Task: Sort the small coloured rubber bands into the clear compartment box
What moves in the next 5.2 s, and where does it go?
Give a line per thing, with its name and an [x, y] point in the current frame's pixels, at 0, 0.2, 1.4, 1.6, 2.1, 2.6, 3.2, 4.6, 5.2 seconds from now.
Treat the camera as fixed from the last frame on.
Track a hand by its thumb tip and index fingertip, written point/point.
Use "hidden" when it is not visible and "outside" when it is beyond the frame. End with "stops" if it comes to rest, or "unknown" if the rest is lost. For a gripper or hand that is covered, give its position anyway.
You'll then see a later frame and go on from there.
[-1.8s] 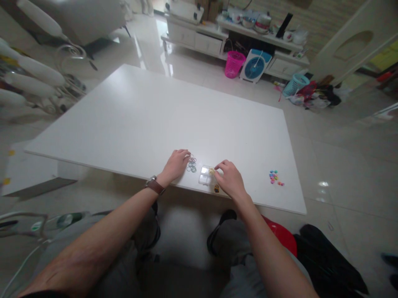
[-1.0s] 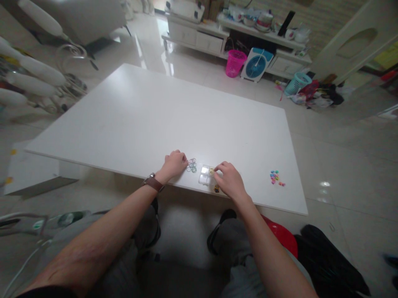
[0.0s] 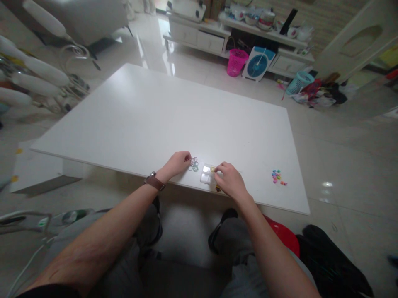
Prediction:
bunch of red rubber bands: [190, 161] [190, 161] [182, 157] [182, 159] [186, 160] [189, 157] [206, 169] [207, 169] [204, 172]
left hand: [190, 160]/[191, 163] [191, 161]/[191, 164] [180, 153]/[181, 154] [181, 158]/[182, 159] [184, 159]/[185, 159] [189, 156]/[189, 159] [209, 168]/[207, 167] [212, 168]/[207, 168] [208, 172]/[206, 171]
right hand: [217, 173]/[214, 174] [217, 174]/[215, 175] [215, 174]/[213, 176] [214, 175]/[213, 176] [215, 176]/[213, 177] [214, 176]/[213, 177] [206, 169]/[208, 168] [208, 167]/[211, 167] [202, 173]/[204, 170]

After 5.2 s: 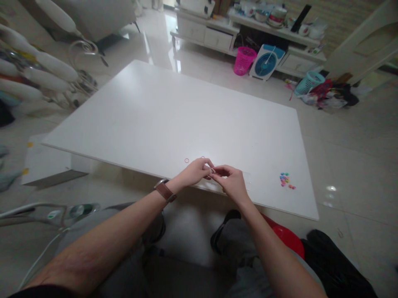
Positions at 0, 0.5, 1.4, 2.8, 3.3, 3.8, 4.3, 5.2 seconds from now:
bunch of red rubber bands: [212, 172] [215, 173] [218, 179] [220, 180] [220, 180] [220, 180] hidden hidden
red rubber band: [187, 161] [187, 161] hidden [185, 164] [193, 164] [195, 165] [211, 174] [218, 178]
left hand: [215, 173]/[213, 171] [217, 174]/[214, 171] [197, 155]/[197, 154] [181, 162]/[182, 162] [192, 161]/[191, 164] [193, 165]/[191, 168] [211, 174]/[206, 178] [193, 161]/[195, 164]
right hand: [210, 174]/[211, 171] [216, 171]/[216, 171] [220, 180]/[218, 183] [226, 174]/[224, 175] [225, 173]/[224, 175] [225, 174]/[224, 175] [216, 178]/[215, 175] [221, 178]/[222, 181]

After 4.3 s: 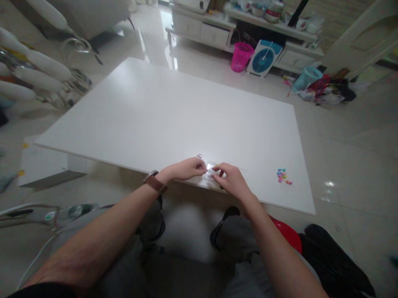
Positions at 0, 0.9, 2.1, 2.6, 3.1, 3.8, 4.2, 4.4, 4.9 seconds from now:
red rubber band: [208, 171] [215, 175] hidden hidden hidden hidden hidden hidden hidden
purple rubber bands: [200, 156] [200, 156] [193, 159] [208, 167] [211, 168] [213, 168] stops
left hand: [207, 171]/[203, 175] [190, 159]/[192, 161] [192, 161]/[192, 164] [211, 167]/[207, 173] [214, 173]/[212, 172] [216, 172]/[213, 174] [216, 170]/[213, 172] stops
right hand: [213, 175]/[212, 172] [218, 175]/[219, 178] [218, 174]/[219, 175] [210, 168]/[208, 169] [213, 170]/[212, 172] [215, 169]/[213, 171] stops

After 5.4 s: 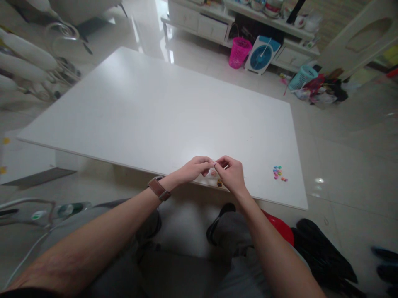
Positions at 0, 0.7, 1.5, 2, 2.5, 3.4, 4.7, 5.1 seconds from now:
left hand: [216, 165]/[211, 172] [214, 164]/[210, 165] [215, 162]/[213, 163] [218, 165]/[214, 169] stops
right hand: [215, 163]/[215, 167] [215, 163]/[215, 168] [215, 162]/[214, 166] [215, 162]/[214, 164] [219, 159]/[218, 162] [218, 161]/[218, 166] [216, 163]/[220, 161] [216, 161]/[222, 160]

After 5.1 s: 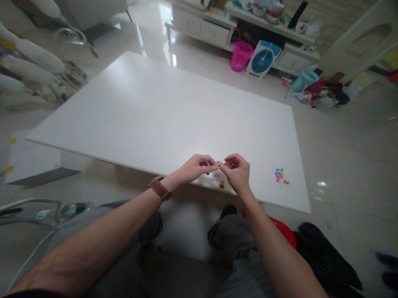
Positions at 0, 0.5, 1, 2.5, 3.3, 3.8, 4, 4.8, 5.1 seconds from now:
purple rubber bands: [218, 164] [221, 161] [221, 162] [221, 162] [216, 164] [213, 164] [211, 166] stops
left hand: [220, 168]/[217, 170] [221, 167]/[220, 170] [219, 168]/[219, 168] [220, 168]/[217, 171] [217, 165]/[215, 167] [204, 156]/[207, 154] [201, 155]/[205, 153] [193, 162]/[197, 162] [194, 166]/[199, 165]
right hand: [219, 162]/[224, 162] [221, 160]/[228, 158] [220, 161]/[226, 160] [224, 159]/[228, 162] [218, 163]/[217, 166] stops

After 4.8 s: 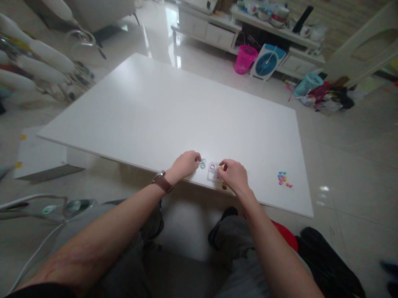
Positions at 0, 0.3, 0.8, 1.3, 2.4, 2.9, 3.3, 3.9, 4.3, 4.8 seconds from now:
left hand: [196, 163]/[200, 163] [197, 167]/[202, 166] [198, 169]/[201, 169] [198, 169]/[199, 170] [200, 166]/[200, 168] [196, 167]/[197, 169] [198, 166]/[197, 170] [201, 168]/[198, 171] [201, 166]/[200, 168] [197, 162]/[195, 165]

